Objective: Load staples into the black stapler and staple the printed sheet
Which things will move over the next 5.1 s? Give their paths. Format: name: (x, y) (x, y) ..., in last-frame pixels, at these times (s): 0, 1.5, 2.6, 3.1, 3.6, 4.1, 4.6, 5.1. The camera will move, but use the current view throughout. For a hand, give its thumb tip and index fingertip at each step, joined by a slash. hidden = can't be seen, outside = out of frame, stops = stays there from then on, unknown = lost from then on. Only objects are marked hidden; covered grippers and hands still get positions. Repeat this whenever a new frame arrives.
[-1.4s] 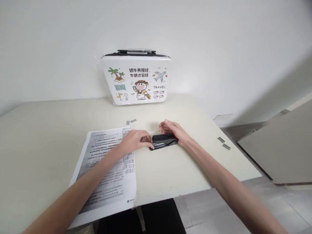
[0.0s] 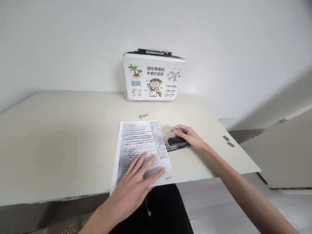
black stapler with orange button: (177, 143) (171, 150) (172, 151) (171, 151) (176, 148) (181, 146) (182, 151) (191, 147)
printed paper sheet: (141, 151) (151, 150) (151, 150) (153, 151) (152, 151) (152, 152) (147, 155) (146, 159)
left hand: (148, 181)/(164, 170) (177, 159)/(172, 137) (176, 158)/(171, 137) (177, 158)/(170, 138) (176, 157)/(168, 137) (175, 159)/(167, 137) (171, 165)/(163, 138) (132, 181)/(137, 153)
right hand: (174, 131)/(172, 133) (163, 138)/(159, 139) (165, 138)/(160, 136) (165, 139)/(161, 137) (165, 141)/(161, 136) (162, 141)/(158, 133) (180, 155)/(177, 147) (195, 152)/(196, 150)

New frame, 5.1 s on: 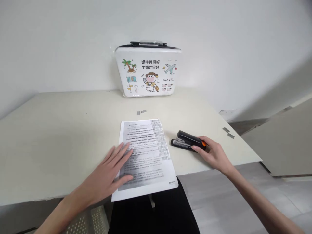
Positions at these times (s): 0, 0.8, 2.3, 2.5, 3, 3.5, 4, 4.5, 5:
black stapler with orange button: (189, 141) (202, 138) (146, 125) (146, 125) (141, 125) (144, 125) (149, 119) (144, 126) (126, 114)
printed paper sheet: (144, 155) (194, 125) (192, 128) stops
left hand: (132, 176)/(135, 150) (189, 140)/(188, 125) (107, 110)/(107, 113) (114, 111)/(115, 113) (124, 117)/(132, 118) (127, 120)/(132, 119) (133, 125)/(136, 118) (121, 117)/(122, 116) (117, 115)/(120, 119)
right hand: (194, 146)/(195, 143) (209, 144)/(207, 143) (156, 119)/(154, 125) (151, 127)/(151, 123) (154, 128)/(147, 127) (155, 127)/(147, 130) (158, 124)/(154, 122) (146, 128)/(150, 124) (130, 117)/(132, 114)

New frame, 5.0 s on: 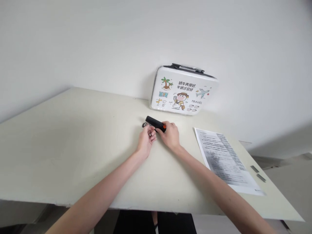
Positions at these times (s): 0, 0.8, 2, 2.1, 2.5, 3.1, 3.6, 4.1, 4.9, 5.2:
printed paper sheet: (223, 157) (223, 157) (227, 153) (226, 154) (211, 167) (160, 172) (152, 171) (152, 171) (151, 167) (152, 167)
small strip of staples: hidden (201, 148) (247, 155) stops
left hand: (151, 124)/(154, 130) (168, 127)/(176, 137) (176, 132)/(177, 138) (177, 134)/(178, 139) (192, 160)/(190, 158) (155, 171)/(156, 154) (147, 168)/(146, 149) (145, 166)/(142, 145) (142, 160)/(140, 144) (140, 158)/(140, 145)
right hand: (159, 128)/(161, 125) (201, 150)/(201, 144) (222, 175)/(221, 159) (222, 174)/(221, 158) (208, 207)/(204, 178) (251, 196)/(238, 176) (213, 183)/(206, 166) (193, 169)/(190, 154) (191, 162)/(188, 150) (188, 156)/(185, 145)

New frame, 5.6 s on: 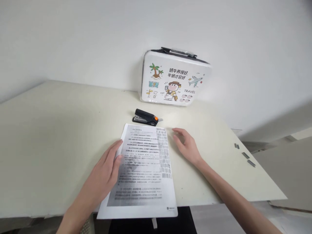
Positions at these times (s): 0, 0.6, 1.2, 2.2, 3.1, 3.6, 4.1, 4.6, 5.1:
black stapler with orange button: (145, 118) (144, 118) (171, 122) (207, 145) (209, 144) stops
printed paper sheet: (142, 165) (145, 157) stops
small strip of staples: hidden hidden hidden (162, 116) (162, 116) (169, 120) (178, 124) (188, 129) (189, 137)
left hand: (121, 157)/(123, 143) (117, 156)/(114, 139) (121, 158)/(119, 144) (139, 151)/(137, 136) (192, 146)/(190, 143) (165, 125)/(164, 122) (167, 116)/(164, 117) (185, 131)/(184, 130) (189, 139)/(187, 139)
right hand: (175, 136)/(173, 131) (147, 123)/(148, 115) (172, 127)/(174, 122) (217, 129)/(205, 132) (215, 130)/(205, 133) stops

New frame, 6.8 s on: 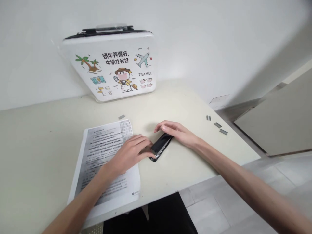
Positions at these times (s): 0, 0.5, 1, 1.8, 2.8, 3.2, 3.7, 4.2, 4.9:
black stapler with orange button: (161, 146) (159, 152) (159, 165) (156, 173) (151, 170) (151, 170) (146, 173) (150, 170) (163, 163)
printed paper sheet: (106, 166) (108, 165) (114, 176) (123, 177) (131, 171) (131, 169) (131, 171) (129, 172) (114, 177)
left hand: (156, 155)/(152, 150) (120, 215)/(124, 177) (115, 220)/(140, 207) (149, 195)/(146, 158) (160, 178)/(154, 149) (160, 177)/(153, 151) (159, 178)/(152, 151) (158, 180)/(151, 150) (105, 184)/(104, 157)
right hand: (161, 127)/(156, 133) (158, 136)/(162, 145) (158, 147)/(164, 158) (146, 155)/(145, 152) (140, 157)/(138, 153) (142, 157)/(139, 150) (143, 159)/(136, 147) (143, 157)/(138, 149) (167, 168)/(166, 153)

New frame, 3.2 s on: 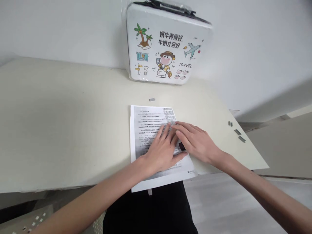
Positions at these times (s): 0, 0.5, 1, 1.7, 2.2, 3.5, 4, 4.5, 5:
black stapler with orange button: (183, 146) (177, 148) (185, 145) (192, 143) (201, 133) (163, 110) (151, 111) stops
printed paper sheet: (158, 143) (157, 144) (158, 145) (146, 145) (145, 146) (199, 123) stops
left hand: (189, 154)/(183, 132) (188, 154)/(181, 133) (188, 156)/(182, 131) (138, 147)/(138, 125) (126, 154)/(128, 130) (133, 97)/(135, 100) (134, 99)/(136, 103) stops
right hand: (179, 133)/(170, 128) (176, 135)/(167, 125) (183, 132)/(173, 126) (197, 148)/(196, 137) (204, 137)/(204, 134) (166, 113)/(169, 109) (155, 113)/(155, 108) (165, 104)/(158, 108) (165, 105)/(159, 110)

